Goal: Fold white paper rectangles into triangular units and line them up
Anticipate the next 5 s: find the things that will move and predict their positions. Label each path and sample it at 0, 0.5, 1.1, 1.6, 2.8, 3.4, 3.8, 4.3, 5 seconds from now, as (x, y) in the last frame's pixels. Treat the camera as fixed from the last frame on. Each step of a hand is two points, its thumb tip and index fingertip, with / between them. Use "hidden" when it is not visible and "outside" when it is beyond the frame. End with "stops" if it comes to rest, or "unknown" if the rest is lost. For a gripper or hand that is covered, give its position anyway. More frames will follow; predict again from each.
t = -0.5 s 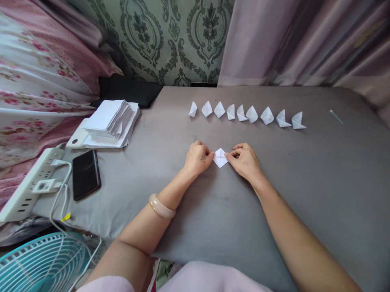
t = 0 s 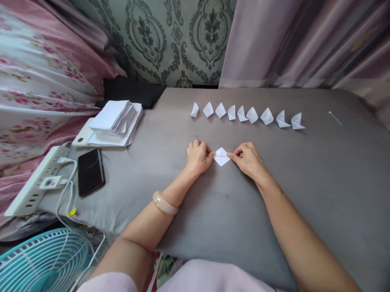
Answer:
left hand: (213, 153)/(210, 153) (213, 153)/(210, 155) (213, 153)/(209, 154) (211, 153)/(207, 155) (224, 152)/(218, 146) (227, 155)/(223, 152) (220, 155)/(220, 154) (218, 159)/(215, 160) (215, 156)/(214, 160)
right hand: (227, 153)/(233, 157) (239, 154)/(231, 151) (218, 166)/(216, 154) (220, 164)/(217, 158) (225, 155)/(227, 146) (229, 153)/(234, 150) (227, 156)/(224, 153) (228, 160)/(222, 160) (228, 158)/(226, 161)

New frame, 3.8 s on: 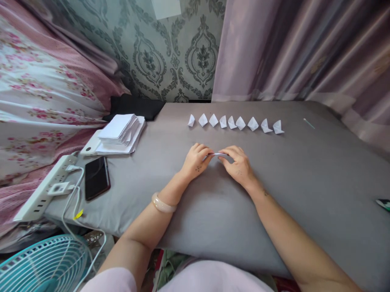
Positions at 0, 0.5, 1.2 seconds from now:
right hand: (220, 156)/(217, 154) (221, 160)/(217, 161) (222, 158)/(221, 162)

